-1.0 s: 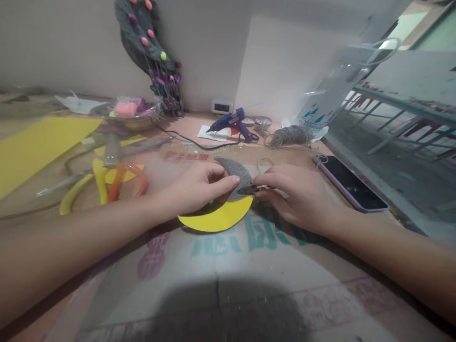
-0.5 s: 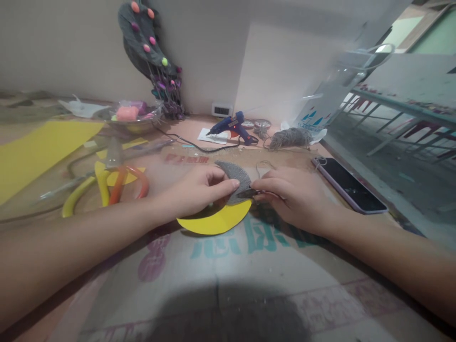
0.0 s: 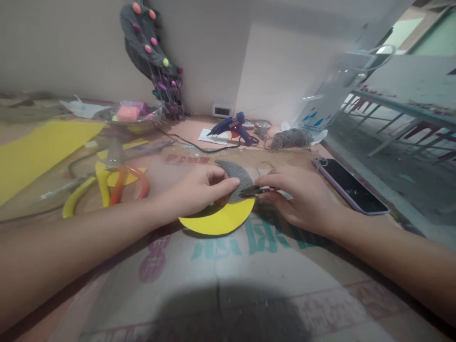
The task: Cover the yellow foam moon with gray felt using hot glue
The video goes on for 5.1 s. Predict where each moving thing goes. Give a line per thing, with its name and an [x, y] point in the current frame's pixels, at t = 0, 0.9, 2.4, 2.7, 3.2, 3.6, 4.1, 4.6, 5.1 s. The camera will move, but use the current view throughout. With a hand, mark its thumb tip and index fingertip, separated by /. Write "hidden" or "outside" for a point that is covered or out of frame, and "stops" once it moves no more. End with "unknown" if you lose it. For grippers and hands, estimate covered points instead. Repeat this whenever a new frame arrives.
yellow and gray foam moon: [234, 203] [231, 202] [233, 203] [233, 202] [233, 202] [234, 196] [233, 184] [235, 187] [236, 186]
small pink thread snips: [259, 191] [254, 193] [254, 192] [255, 193] [253, 193] [281, 162] [264, 188] [263, 188] [260, 189]
left hand: [239, 182]/[222, 200] [240, 182]/[224, 201] [241, 183]/[225, 201] [241, 183]/[225, 201] [241, 183]/[226, 201] [239, 175]/[223, 194] [232, 163]/[220, 183] [238, 171]/[222, 192] [238, 170]/[223, 190]
right hand: [264, 191]/[256, 185] [258, 192]/[252, 190] [260, 195]/[253, 189] [259, 193]/[253, 188] [257, 192]/[252, 190] [275, 174]/[274, 158] [242, 192]/[242, 196] [240, 191]/[236, 187] [239, 195]/[243, 193]

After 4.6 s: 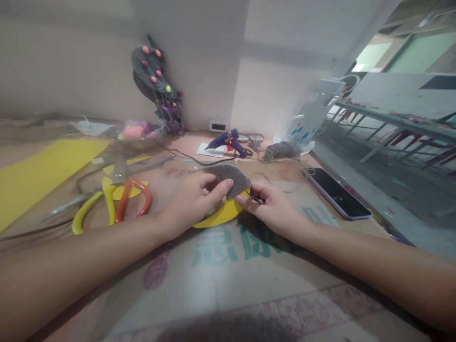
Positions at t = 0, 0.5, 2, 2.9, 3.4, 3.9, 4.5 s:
yellow and gray foam moon: [229, 197] [231, 196] [217, 181] [222, 181] [221, 181] [219, 183] [224, 187]
small pink thread snips: [255, 198] [252, 198] [262, 193] [261, 217] [280, 190] [276, 212] [264, 162]
left hand: [232, 183]/[218, 202] [232, 181]/[219, 200] [216, 164]/[209, 183] [220, 167]/[212, 184] [218, 166]/[210, 184] [219, 165]/[210, 183] [223, 173]/[213, 185]
right hand: [234, 200]/[231, 197] [233, 205]/[237, 202] [245, 197]/[241, 198] [253, 211]/[236, 200] [257, 189]/[265, 215] [259, 207]/[249, 248] [270, 166]/[262, 156]

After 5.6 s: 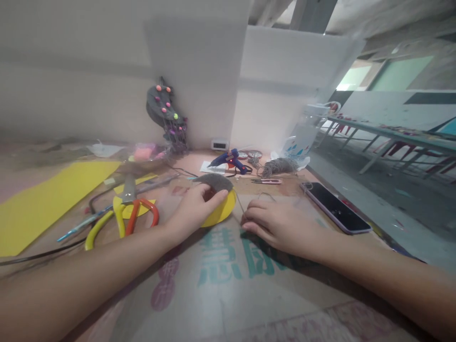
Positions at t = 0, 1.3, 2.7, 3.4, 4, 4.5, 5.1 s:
yellow and gray foam moon: [224, 199] [223, 196] [218, 198] [219, 197] [219, 197] [226, 208] [225, 202]
blue hot glue gun: [228, 159] [244, 145] [264, 188] [265, 189] [264, 182] [240, 148] [226, 158]
left hand: [228, 191]/[218, 201] [226, 190]/[215, 202] [223, 187]/[211, 201] [222, 187]/[211, 201] [223, 187]/[211, 200] [232, 201]/[221, 209] [230, 196]/[218, 205]
right hand: [247, 225]/[248, 226] [239, 155]/[237, 158] [257, 196]/[259, 196] [256, 197]/[258, 200] [259, 188]/[261, 197] [235, 157]/[240, 157] [232, 163]/[232, 163]

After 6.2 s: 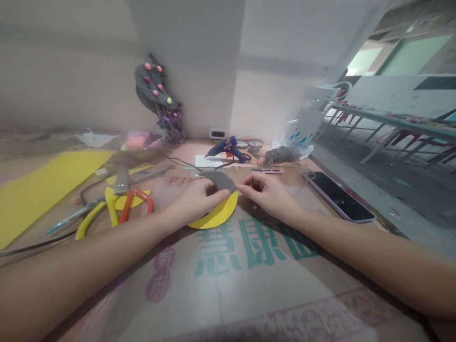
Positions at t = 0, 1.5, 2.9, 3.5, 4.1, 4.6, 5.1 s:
yellow and gray foam moon: [225, 198] [225, 192] [234, 178] [235, 187] [237, 185] [237, 184] [235, 192]
left hand: [230, 192]/[223, 200] [230, 185]/[215, 197] [225, 178]/[227, 180] [223, 180]/[224, 184] [223, 178]/[228, 180] [226, 181]/[230, 180] [228, 191]/[234, 186]
right hand: [238, 187]/[243, 191] [245, 187]/[254, 197] [252, 170]/[253, 173] [245, 181]/[250, 191] [248, 177]/[256, 192] [258, 168]/[261, 154] [244, 189]/[241, 189]

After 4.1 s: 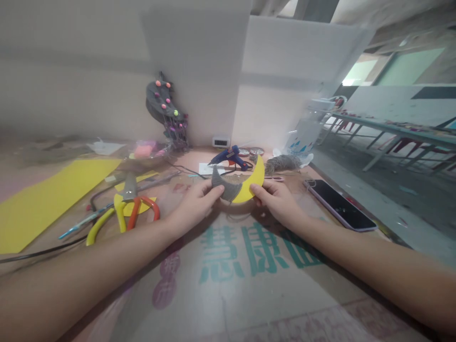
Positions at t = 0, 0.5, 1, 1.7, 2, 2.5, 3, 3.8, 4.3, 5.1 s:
yellow and gray foam moon: [239, 193] [240, 192] [238, 199] [246, 195] [248, 201] [245, 199] [239, 195] [242, 199] stops
small pink thread snips: [274, 180] [274, 180] [274, 180] [274, 180] [266, 179] [271, 175] [261, 190] [259, 192] [260, 192] [264, 193]
left hand: [226, 186]/[230, 188] [229, 189]/[233, 187] [231, 198]/[236, 194] [232, 193]/[233, 190] [233, 195]/[236, 186] [232, 195]/[233, 192] [230, 192]/[227, 194] [235, 200]/[230, 201] [238, 198]/[231, 201] [237, 199]/[233, 198]
right hand: [250, 185]/[258, 199] [260, 176]/[263, 163] [246, 196]/[243, 196] [280, 158]/[270, 158] [264, 181]/[259, 176] [276, 168]/[271, 162] [266, 196]/[253, 184] [270, 193]/[251, 186] [270, 194]/[252, 185] [267, 195]/[261, 190]

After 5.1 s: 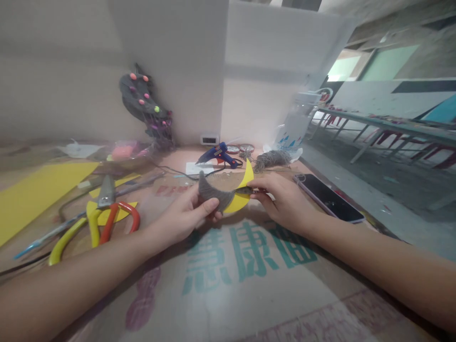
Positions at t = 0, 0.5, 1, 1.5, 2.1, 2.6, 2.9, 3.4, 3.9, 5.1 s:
yellow and gray foam moon: [231, 199] [231, 198] [231, 199] [231, 199] [232, 197] [229, 195] [225, 190] [227, 191] [229, 191] [226, 204]
small pink thread snips: [251, 191] [252, 191] [252, 190] [252, 191] [255, 187] [255, 190] [255, 193] [254, 193] [271, 181] [253, 206]
left hand: [223, 200]/[219, 198] [221, 198]/[218, 198] [221, 198]/[221, 195] [220, 199]/[218, 197] [219, 198]/[217, 199] [219, 195]/[216, 199] stops
right hand: [255, 193]/[248, 188] [256, 194]/[249, 187] [256, 194]/[249, 186] [255, 194]/[250, 188] [256, 193]/[250, 184] [256, 196]/[249, 187] [254, 199]/[246, 188] [255, 200]/[246, 189] [257, 185]/[264, 172] [233, 206]/[241, 217]

